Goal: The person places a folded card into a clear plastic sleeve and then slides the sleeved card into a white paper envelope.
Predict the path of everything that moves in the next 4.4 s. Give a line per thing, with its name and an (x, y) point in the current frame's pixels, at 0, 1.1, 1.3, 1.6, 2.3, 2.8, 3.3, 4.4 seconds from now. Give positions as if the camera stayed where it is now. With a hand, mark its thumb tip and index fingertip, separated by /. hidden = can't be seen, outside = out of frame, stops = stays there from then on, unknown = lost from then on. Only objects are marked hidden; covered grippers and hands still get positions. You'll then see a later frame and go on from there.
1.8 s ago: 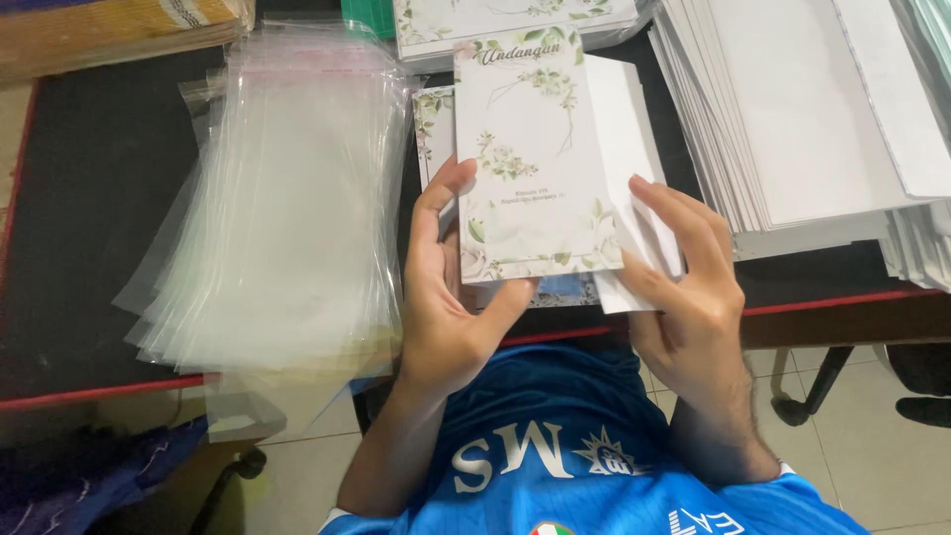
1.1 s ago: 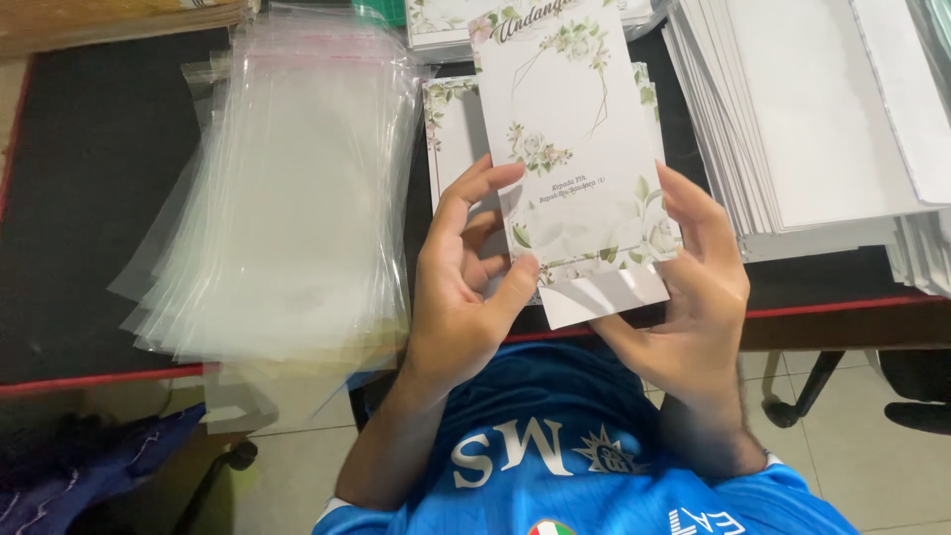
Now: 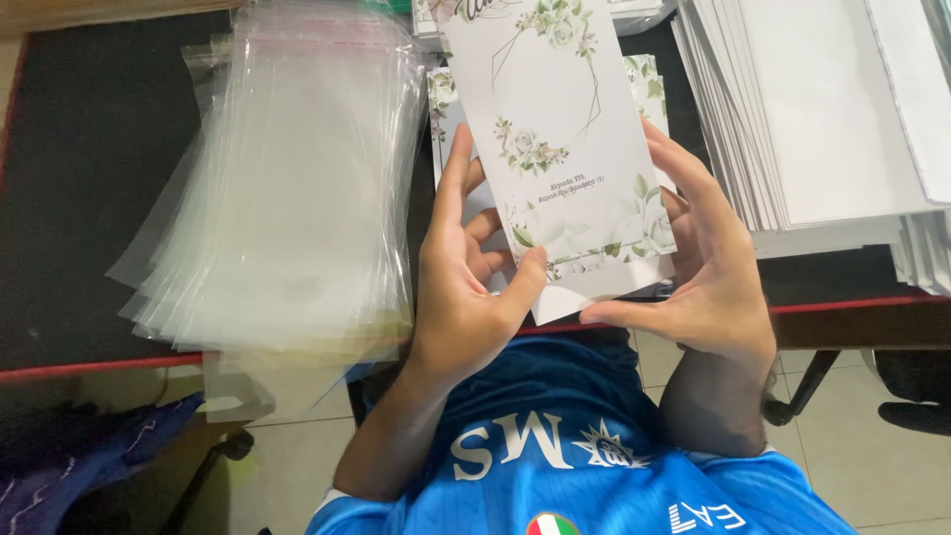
floral invitation card: (553, 111) (585, 120) (593, 118) (597, 116) (590, 107) (588, 110) (586, 113) (680, 193)
white paper envelope: (574, 178) (588, 120) (596, 118) (599, 116) (593, 104) (591, 107) (589, 110) (703, 179)
left hand: (543, 252)/(460, 134) (561, 259)/(509, 156) (568, 259)/(517, 164) (568, 259)/(523, 171) (591, 286)/(511, 148) (590, 291)/(559, 199) (588, 290)/(561, 213) (560, 263)/(564, 186)
right hand: (597, 321)/(648, 149) (602, 300)/(696, 138) (601, 298)/(699, 138) (601, 297)/(701, 142) (607, 280)/(623, 207) (611, 282)/(625, 216) (610, 288)/(621, 229) (693, 204)/(707, 116)

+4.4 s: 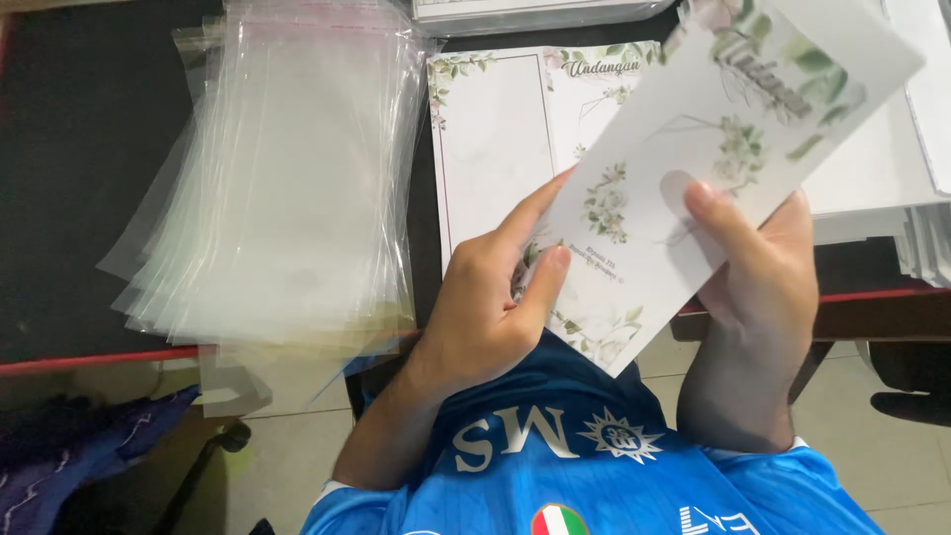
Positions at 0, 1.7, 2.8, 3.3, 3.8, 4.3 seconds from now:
floral invitation card: (687, 181) (616, 190) (682, 142) (683, 147) stops
white paper envelope: (710, 166) (627, 181) (707, 127) (707, 133) (705, 133) (701, 138)
clear plastic sleeve: (312, 171) (402, 269) (504, 272) (511, 247) (505, 257) (497, 244)
left hand: (563, 253)/(567, 174) (343, 325)/(329, 300) (634, 303)/(647, 206) (609, 300)/(592, 213) (637, 357)/(646, 224) (576, 264)/(580, 262)
right hand: (700, 193)/(714, 102) (660, 179)/(664, 169) (660, 189)/(707, 103) (658, 184)/(693, 115) (653, 184)/(688, 118) (667, 173)/(704, 106)

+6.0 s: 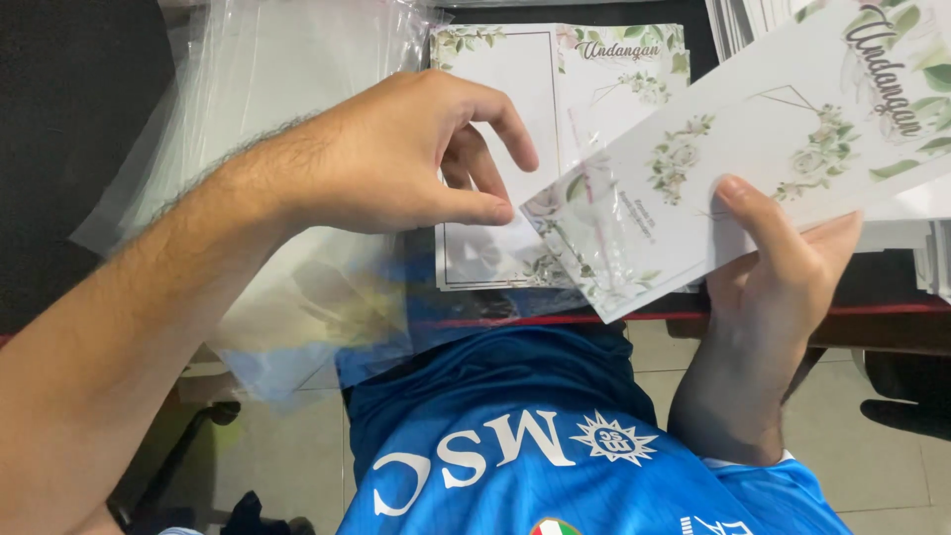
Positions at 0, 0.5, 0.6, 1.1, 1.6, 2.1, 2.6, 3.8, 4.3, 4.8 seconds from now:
floral invitation card: (750, 156) (756, 171) (759, 171) (745, 164) (720, 154) (706, 150) (686, 165) (530, 250) (489, 286) (557, 219)
white paper envelope: (773, 146) (773, 162) (777, 162) (763, 155) (740, 149) (733, 140) (713, 154) (551, 233) (507, 272) (555, 197)
clear plastic sleeve: (423, 275) (387, 264) (388, 263) (382, 264) (413, 276) (457, 288) (447, 283) (500, 281) (507, 275) (560, 196)
left hand: (509, 223)/(527, 176) (478, 234)/(503, 208) (495, 242)/(506, 208) (497, 242)/(505, 210) (529, 235)/(521, 191) (550, 218)/(529, 201) (537, 214)/(531, 188) (573, 199)/(558, 183) (598, 189)/(577, 175) (473, 53)/(466, 46)
right hand: (724, 180)/(823, 100) (751, 183)/(829, 124) (753, 182)/(827, 111) (738, 180)/(787, 148) (724, 176)/(792, 109) (703, 193)/(762, 116) (762, 187)/(784, 106) (696, 211)/(704, 159) (739, 216)/(663, 238) (619, 300)/(602, 268)

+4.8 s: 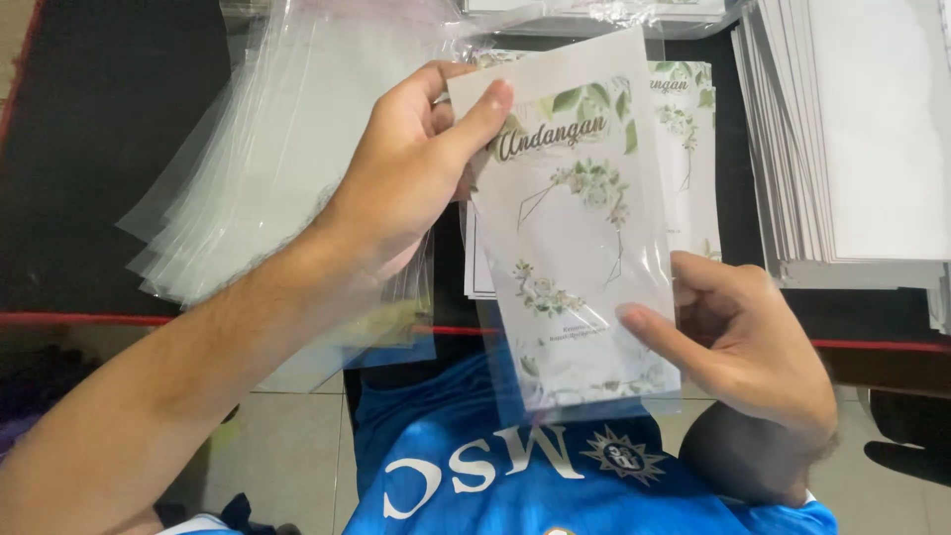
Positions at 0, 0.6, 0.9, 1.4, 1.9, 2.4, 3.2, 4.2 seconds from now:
floral invitation card: (572, 241) (574, 315) (554, 314) (543, 321) (540, 265) (605, 196) (615, 247) (664, 322)
white paper envelope: (572, 220) (564, 303) (545, 302) (534, 312) (528, 243) (611, 176) (624, 235) (655, 302)
clear plastic sleeve: (576, 220) (567, 312) (550, 309) (540, 316) (536, 246) (621, 181) (633, 235) (667, 296)
left hand: (505, 88)/(499, 81) (558, 244)/(541, 231) (536, 242)/(534, 237) (495, 268)/(483, 258) (549, 172)/(496, 51) (523, 150)/(510, 60) (565, 258)/(552, 178) (609, 378)/(586, 277)
right hand: (627, 321)/(612, 290) (651, 367)/(629, 333) (672, 354)/(660, 338) (663, 350)/(645, 334) (638, 276)/(631, 275) (722, 253)/(724, 229) (729, 249)/(708, 151) (787, 270)/(807, 86)

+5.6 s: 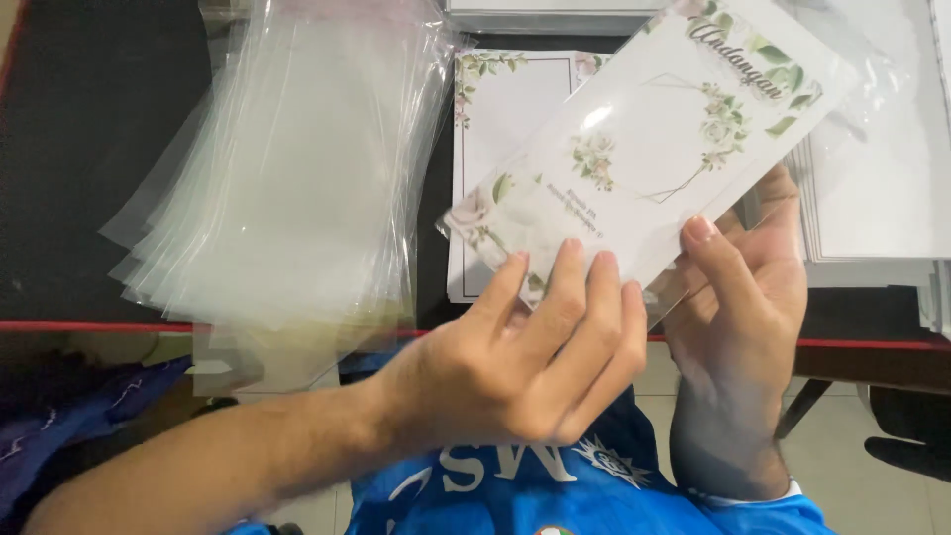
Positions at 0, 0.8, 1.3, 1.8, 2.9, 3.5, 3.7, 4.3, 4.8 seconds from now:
floral invitation card: (639, 156) outside outside outside outside outside stops
white paper envelope: (654, 144) outside outside outside outside outside outside hidden hidden
clear plastic sleeve: (664, 149) outside outside outside outside outside stops
left hand: (614, 309)/(622, 291) outside outside (536, 43)/outside (525, 12)/outside (559, 210)/(575, 148) (558, 237)/(576, 162) (634, 261)/(571, 126) (597, 259)/(574, 133)
right hand: (698, 224)/(749, 143) (638, 193)/(683, 115) (644, 236)/(638, 171) (615, 276)/(585, 274) (624, 186)/(602, 168) (583, 187)/(584, 173) (578, 192)/(582, 175) (867, 185)/outside (810, 190)/(917, 143)

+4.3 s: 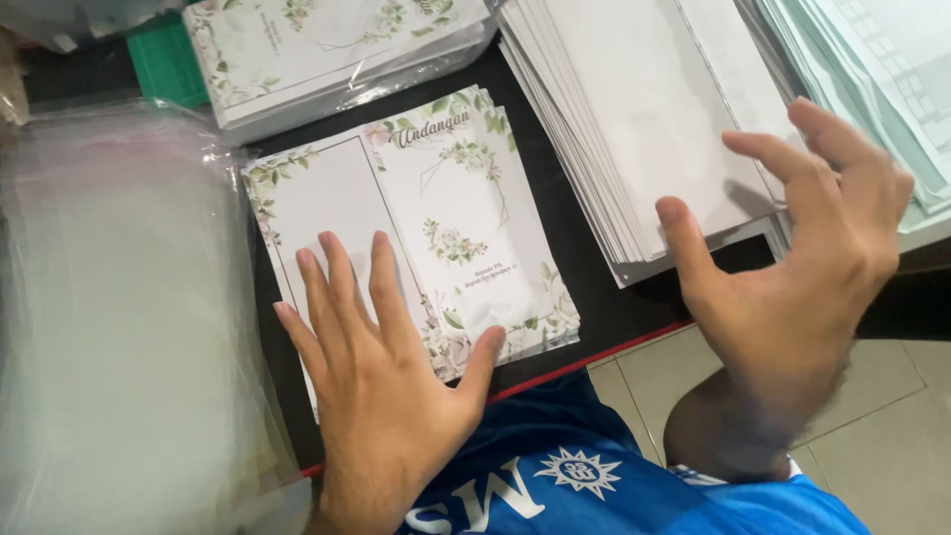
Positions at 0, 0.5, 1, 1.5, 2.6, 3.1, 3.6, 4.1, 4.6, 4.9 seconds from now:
floral invitation card: (407, 245) (407, 245) (402, 239) (403, 259) (299, 291) (381, 267) (400, 279) (453, 310) (474, 289) (472, 295)
white paper envelope: (669, 101) (669, 101) (672, 96) (580, 124) (411, 256) (379, 250) (409, 261) (494, 276) (505, 263) (498, 268)
left hand: (499, 331)/(377, 237) (464, 342)/(383, 242) (491, 383)/(432, 290) (401, 376)/(360, 304) (273, 442)/(270, 357) (345, 412)/(331, 332) (347, 425)/(321, 346) (350, 434)/(322, 363) (382, 415)/(313, 347) (384, 407)/(306, 353)
right hand: (666, 202)/(734, 143) (630, 209)/(699, 143) (725, 143)/(804, 107) (669, 188)/(672, 197) (426, 371)/(385, 382) (408, 460)/(400, 450) (508, 327)/(521, 199) (539, 249)/(531, 169) (615, 264)/(584, 175) (600, 278)/(570, 184)

